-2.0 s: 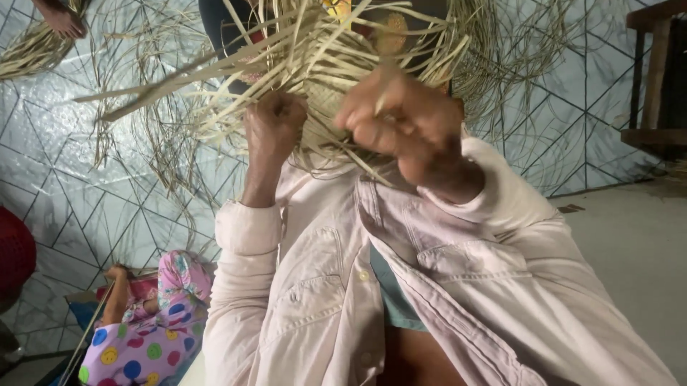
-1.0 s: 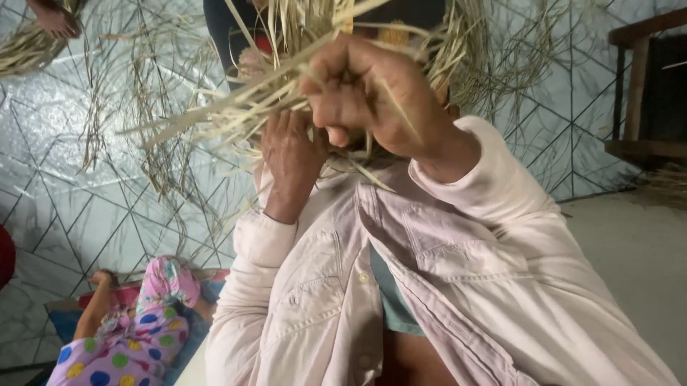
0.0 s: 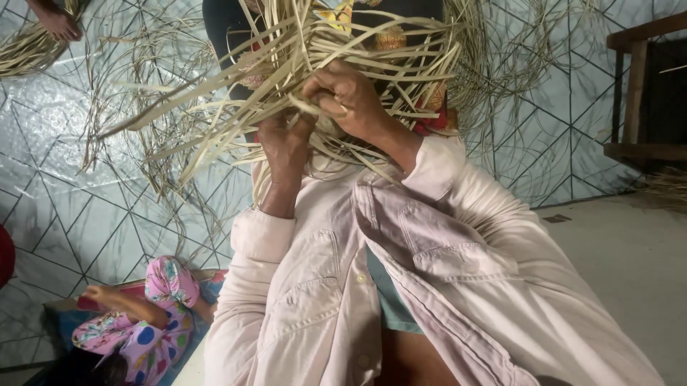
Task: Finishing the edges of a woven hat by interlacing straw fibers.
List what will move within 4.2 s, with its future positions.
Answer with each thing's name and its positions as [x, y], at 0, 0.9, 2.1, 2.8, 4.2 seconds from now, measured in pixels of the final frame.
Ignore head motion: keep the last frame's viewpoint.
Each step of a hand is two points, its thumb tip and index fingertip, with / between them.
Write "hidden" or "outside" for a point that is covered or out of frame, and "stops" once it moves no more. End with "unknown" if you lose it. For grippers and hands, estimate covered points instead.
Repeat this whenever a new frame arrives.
unfinished woven straw hat: [322, 96] [324, 94] [328, 96] [324, 90] [305, 68]
left hand: [313, 115]/[302, 98] [304, 109]/[304, 103] [296, 107]/[299, 101] [297, 103]/[296, 106] [240, 42]/[238, 22]
right hand: [308, 96]/[305, 97] [309, 118]/[314, 118] [302, 89]/[303, 87] [348, 132]/[345, 133] [392, 52]/[395, 24]

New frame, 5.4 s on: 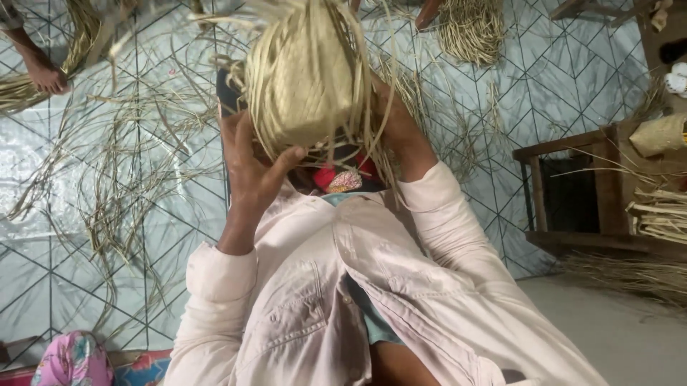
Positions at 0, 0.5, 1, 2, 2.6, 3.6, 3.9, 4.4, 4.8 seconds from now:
unfinished woven straw hat: [306, 84] [294, 118] [289, 116] [312, 104] [314, 128] [307, 138] [303, 141] [301, 141] [297, 135]
left hand: [311, 153]/[266, 107] [347, 214]/[348, 194] [171, 147]/[178, 137] [240, 251]/[238, 239] [274, 171]/[269, 115] [270, 283]/[283, 232] [275, 218]/[292, 201] [283, 71]/[285, 68] [239, 77]/[248, 75]
right hand: [371, 97]/[369, 57] [399, 83]/[396, 54] [387, 21]/outside [357, 81]/[344, 44] [385, 101]/[351, 101] [316, 189]/[315, 141] [314, 195]/[311, 148] [314, 190]/[306, 157] [317, 199]/[304, 177]

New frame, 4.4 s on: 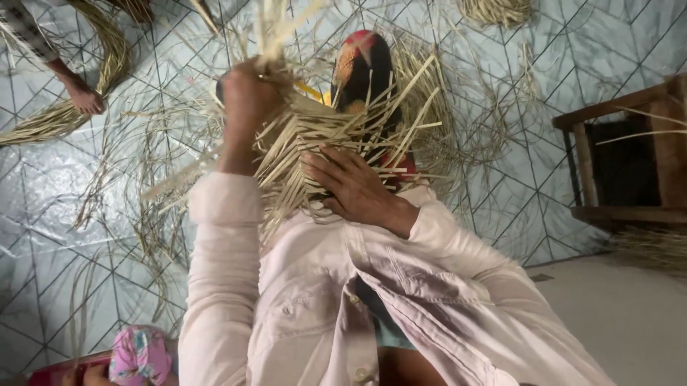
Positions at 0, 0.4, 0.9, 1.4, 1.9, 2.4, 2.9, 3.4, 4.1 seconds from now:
unfinished woven straw hat: [303, 150] [293, 150] [299, 146] [299, 139] [308, 127] [294, 116] [288, 103] [290, 107] [307, 131]
left hand: [277, 79]/[279, 77] [228, 99]/[238, 95] [164, 157]/[121, 109] [304, 206]/[304, 203] [260, 141]/[259, 133] [251, 94]/[248, 86] [244, 70]/[245, 59] [250, 106]/[247, 98] [290, 152]/[290, 155]
right hand: [319, 199]/[307, 167] [320, 212]/[305, 190] [321, 166]/[323, 125] [326, 183]/[321, 149] [313, 104]/[306, 86] [312, 105]/[311, 65] [333, 134]/[319, 128] [320, 148]/[315, 133] [342, 185]/[347, 163]

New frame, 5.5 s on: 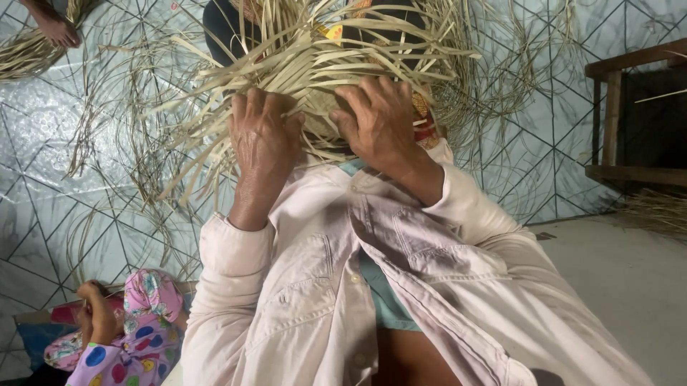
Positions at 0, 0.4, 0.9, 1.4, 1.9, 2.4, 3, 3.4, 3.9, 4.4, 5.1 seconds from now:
left hand: [302, 111]/[291, 109] [305, 130]/[295, 117] [304, 127]/[306, 117] [308, 127]/[306, 123] [312, 132]/[308, 126] [310, 127]/[304, 126] [296, 137]/[289, 131] [303, 124]/[295, 122] [298, 113]/[298, 127] [129, 188]/[138, 130] [304, 131]/[299, 129]
right hand: [330, 109]/[339, 95] [318, 111]/[320, 117] [333, 111]/[335, 113] [318, 143]/[331, 129] [316, 98]/[317, 112] [340, 114]/[319, 111] [314, 114]/[304, 116] [309, 116]/[311, 115] [308, 116]/[311, 119] [311, 118]/[308, 119] [325, 132]/[321, 121]

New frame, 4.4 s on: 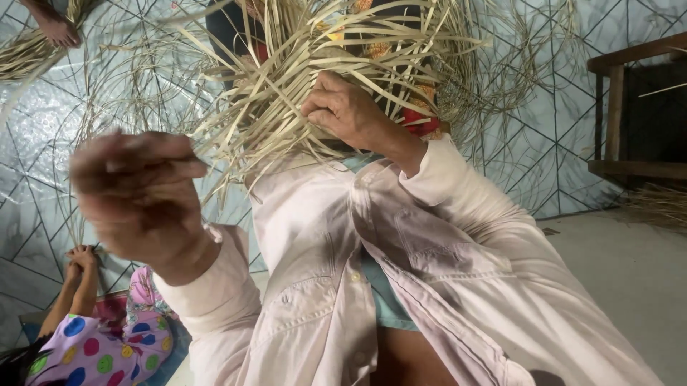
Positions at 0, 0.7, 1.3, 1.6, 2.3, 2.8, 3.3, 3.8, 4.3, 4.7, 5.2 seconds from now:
left hand: [126, 190]/[133, 132] [304, 129]/[298, 127] [305, 134]/[300, 128] [304, 133]/[301, 128] [305, 138]/[297, 139] [298, 141]/[298, 142] [294, 136]/[292, 135] [295, 145]/[288, 146] [294, 147]/[292, 144] [293, 145]/[290, 142] [300, 143]/[295, 145]
right hand: [311, 116]/[307, 116] [325, 130]/[320, 118] [330, 111]/[329, 105] [304, 107]/[308, 110] [302, 113]/[302, 113] [288, 129]/[290, 120] [283, 120]/[289, 116] [305, 131]/[289, 113] [319, 133]/[319, 128] [303, 128]/[311, 130] [300, 119]/[309, 124]

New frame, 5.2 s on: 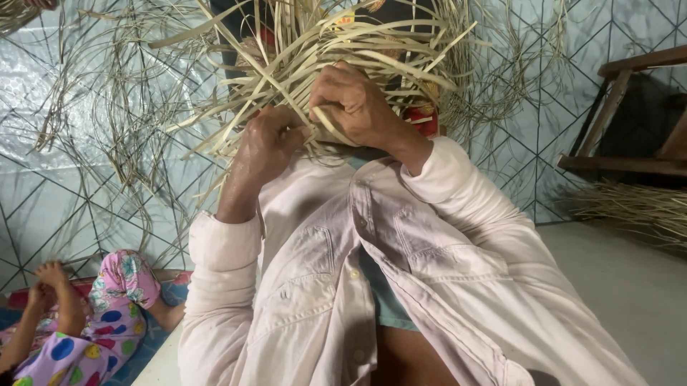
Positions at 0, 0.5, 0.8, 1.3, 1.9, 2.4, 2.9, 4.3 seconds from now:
right hand: [310, 111]/[318, 117] [308, 116]/[311, 110] [306, 120]/[305, 111] [304, 115]/[311, 110] [287, 128]/[296, 122] [294, 112]/[302, 111] [320, 152]/[319, 153] [322, 146]/[304, 103]

